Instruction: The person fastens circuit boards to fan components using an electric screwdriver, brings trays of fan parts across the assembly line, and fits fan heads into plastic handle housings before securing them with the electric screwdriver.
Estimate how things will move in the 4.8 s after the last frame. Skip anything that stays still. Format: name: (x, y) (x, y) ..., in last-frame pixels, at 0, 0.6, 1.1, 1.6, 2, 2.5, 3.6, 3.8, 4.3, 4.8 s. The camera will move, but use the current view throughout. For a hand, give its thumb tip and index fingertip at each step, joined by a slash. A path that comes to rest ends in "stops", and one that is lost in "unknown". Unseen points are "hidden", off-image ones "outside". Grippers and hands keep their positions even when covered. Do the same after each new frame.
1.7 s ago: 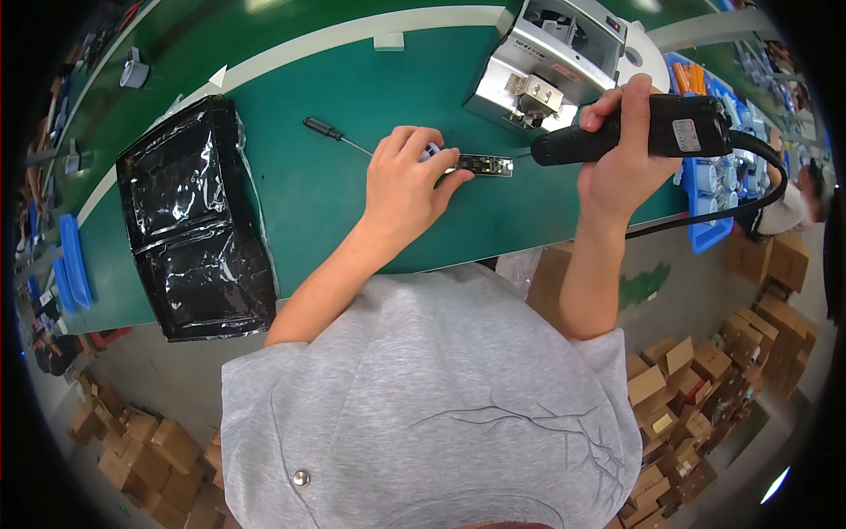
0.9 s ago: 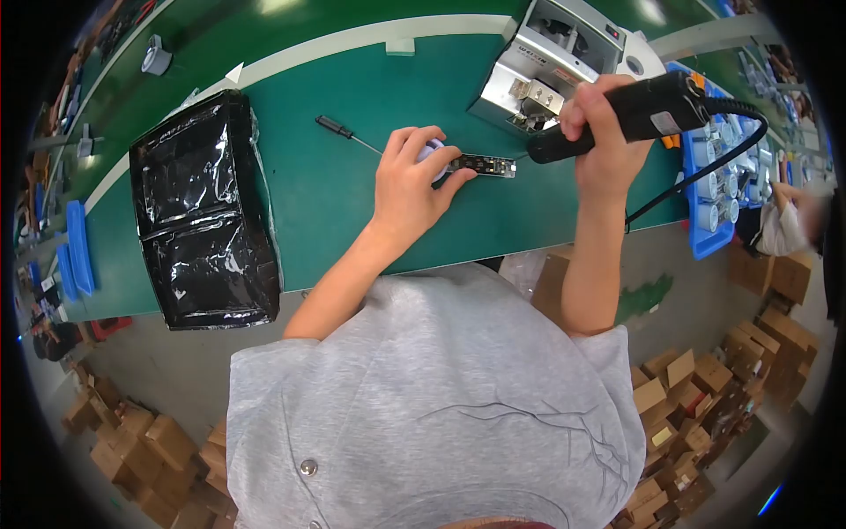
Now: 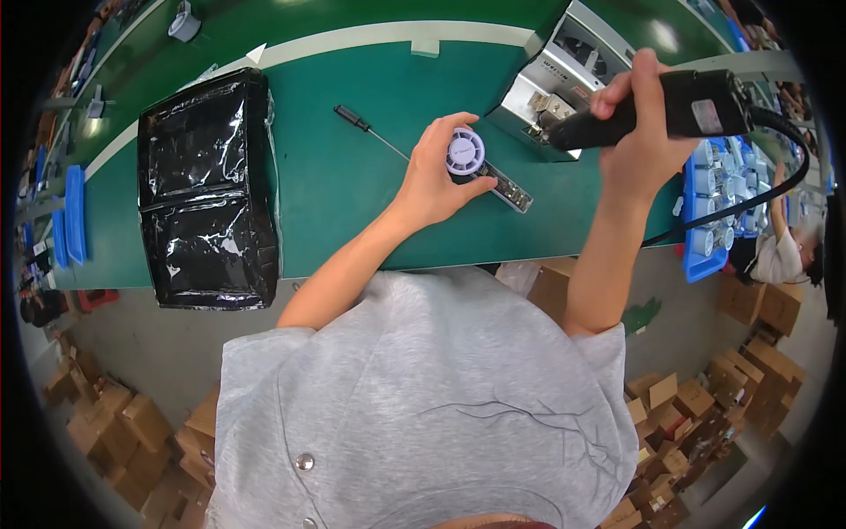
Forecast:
black electric screwdriver: (648, 110) (600, 114) (654, 116) (640, 132) (594, 150) (582, 144) (648, 145) (644, 183) (628, 189) (622, 198)
lavender handheld fan with exposed circuit board: (485, 169) (485, 170) (486, 170) (485, 170) (483, 170) (483, 169) (472, 154) stops
left hand: (490, 181)/(475, 120) (489, 181)/(473, 127) (489, 182)/(473, 128) (485, 180)/(472, 124) (485, 183)/(472, 124) (485, 182)/(473, 125) (478, 164)/(457, 110) stops
right hand: (640, 51)/(631, 78) (565, 62)/(571, 82) (646, 61)/(642, 64) (620, 70)/(630, 87) (559, 94)/(577, 106) (542, 96)/(567, 104) (628, 91)/(644, 107) (632, 131)/(649, 141) (616, 138)/(633, 148) (595, 155)/(619, 162)

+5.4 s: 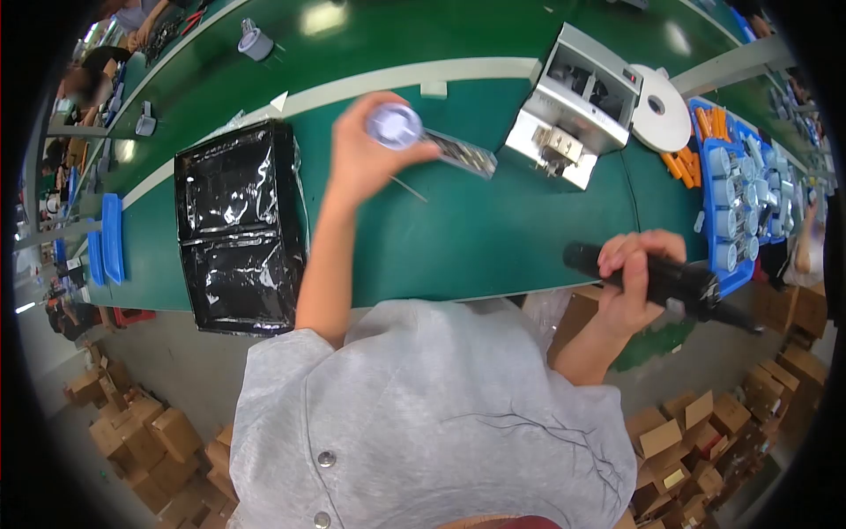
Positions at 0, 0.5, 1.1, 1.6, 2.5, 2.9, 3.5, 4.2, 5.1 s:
black electric screwdriver: (644, 275) (631, 281) (632, 287) (639, 273) (651, 117) (594, 169) (556, 159) (641, 136) (559, 182)
lavender handheld fan with exposed circuit board: (426, 139) outside outside hidden hidden hidden hidden hidden hidden
lavender handheld fan with exposed circuit board: (254, 41) (254, 41) (276, 34) (478, 224) (480, 220) (476, 218) (477, 219) (483, 215) (494, 208)
left hand: (433, 142)/(401, 104) outside (289, 55)/(260, 38) (451, 242)/(474, 209) (481, 229)/(475, 196) (480, 227)/(465, 183) (481, 229)/(465, 185) (488, 224)/(469, 178) (503, 219)/(480, 169)
right hand: (627, 250)/(646, 238) (607, 282)/(633, 240) (620, 278)/(639, 237) (621, 241)/(638, 221) (622, 69)/(629, 79) (558, 120)/(574, 123) (499, 137)/(517, 135) (635, 92)/(638, 93) (508, 148)/(527, 151)

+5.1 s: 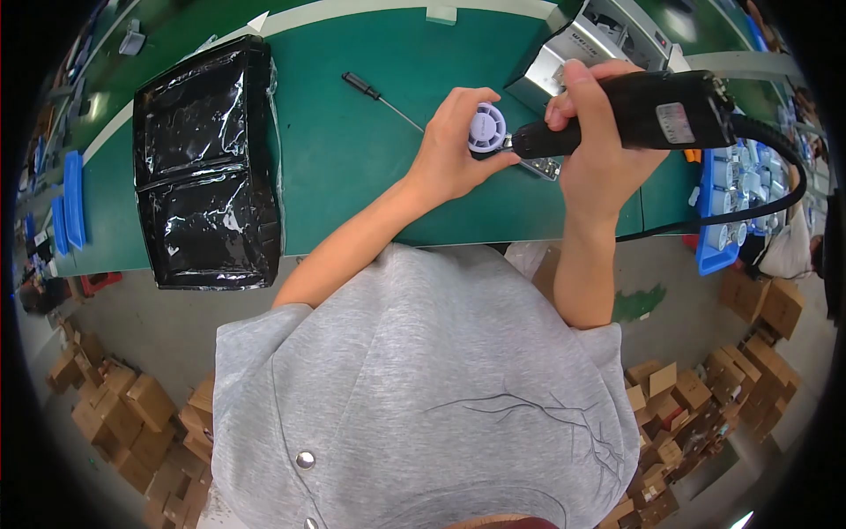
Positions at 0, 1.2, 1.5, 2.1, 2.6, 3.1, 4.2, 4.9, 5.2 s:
black electric screwdriver: (621, 116) (630, 123) (626, 122) (701, 100) (681, 108) (668, 107) (665, 105) (698, 72) (688, 128)
lavender handheld fan with exposed circuit board: (508, 143) (507, 143) (507, 143) (504, 140) (503, 126) (509, 127) (507, 125) (486, 117) (484, 119)
left hand: (514, 157)/(497, 98) (512, 158)/(494, 94) (512, 158)/(492, 92) (506, 149)/(489, 89) (504, 136)/(507, 121) (510, 136)/(511, 123) (511, 136)/(514, 120) (494, 130)/(486, 90) (493, 127)/(484, 91)
right hand: (568, 67)/(586, 77) (583, 65)/(603, 78) (572, 69)/(594, 86) (679, 43)/(685, 42) (649, 51)/(660, 62) (640, 58)/(648, 65) (636, 59)/(644, 71) (688, 20)/(696, 40) (660, 70)/(673, 84)

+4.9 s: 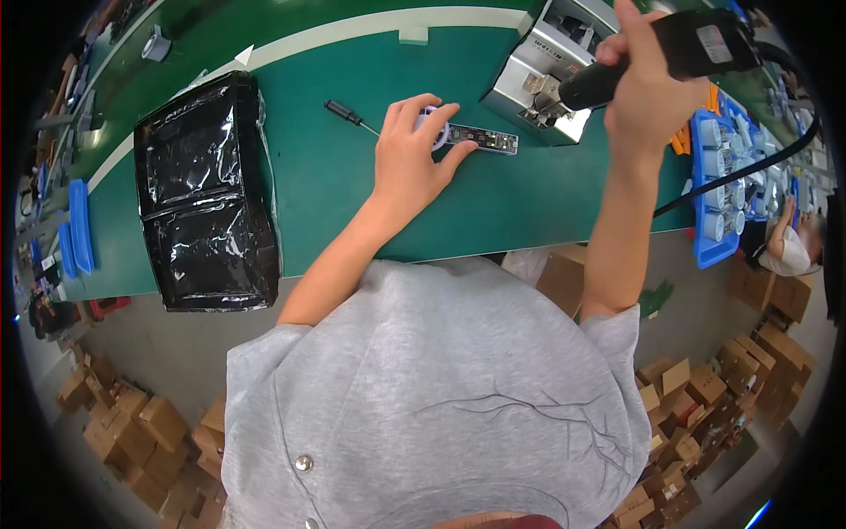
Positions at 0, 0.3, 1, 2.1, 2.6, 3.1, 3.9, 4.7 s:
black electric screwdriver: (656, 60) (647, 120) (683, 83) (671, 71) (626, 120) (624, 123) (701, 173) (752, 208)
lavender handheld fan with exposed circuit board: (459, 134) (459, 135) (460, 134) (462, 135) (463, 135) (450, 123) (427, 103) outside
right hand: (638, 6)/(650, 26) (610, 65)/(626, 77) (671, 29)/(683, 45) (657, 13)/(671, 25) (603, 64)/(615, 76) (598, 72)/(614, 81) (713, 133)/(716, 140) (792, 222)/(780, 214)

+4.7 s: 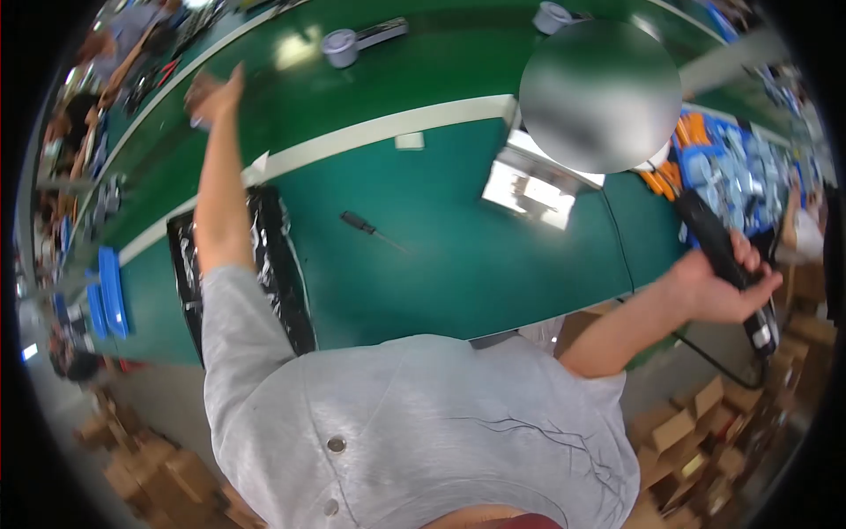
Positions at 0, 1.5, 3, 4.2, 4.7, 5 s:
black electric screwdriver: (727, 264) (609, 184) (579, 229) (520, 258) (505, 241) (566, 245)
lavender handheld fan with exposed circuit board: (201, 116) (464, 267) (479, 263) (456, 267) stops
left hand: (245, 66)/(206, 75) (460, 274)/(457, 262) (481, 272)/(476, 268) (462, 271)/(438, 240) stops
right hand: (769, 267)/(756, 263) (596, 127)/(596, 149) (542, 199)/(561, 206) (474, 216)/(495, 219) (438, 223)/(466, 233) (529, 200)/(538, 191)

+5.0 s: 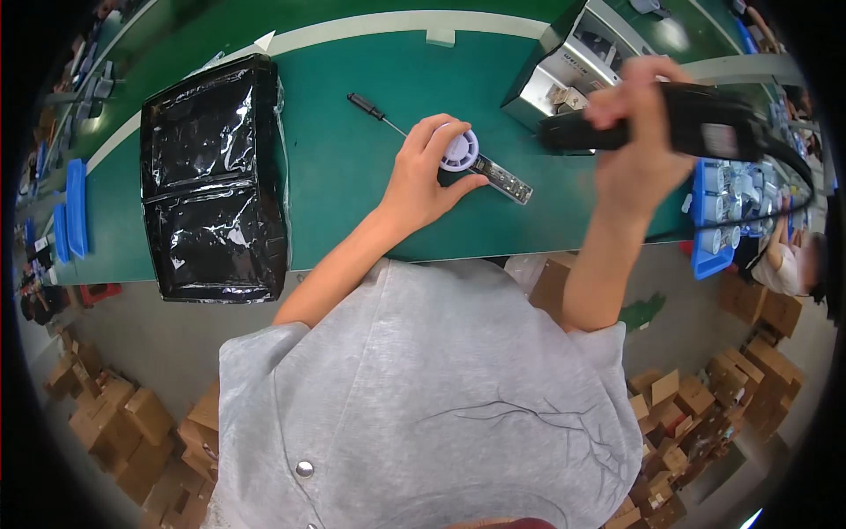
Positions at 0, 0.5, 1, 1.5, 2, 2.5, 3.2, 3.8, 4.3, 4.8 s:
black electric screwdriver: (650, 123) (659, 113) (666, 84) (587, 131) (573, 128) (563, 143) (668, 86) (642, 186) (645, 191) (637, 197)
right hand: (621, 67)/(627, 64) (628, 46)/(642, 69) (644, 28)/(653, 49) (544, 77)/(574, 86) (525, 75)/(556, 84) (495, 105)/(531, 106) (635, 32)/(647, 55) (621, 135)/(643, 144) (621, 141)/(645, 151) (606, 149)/(633, 159)

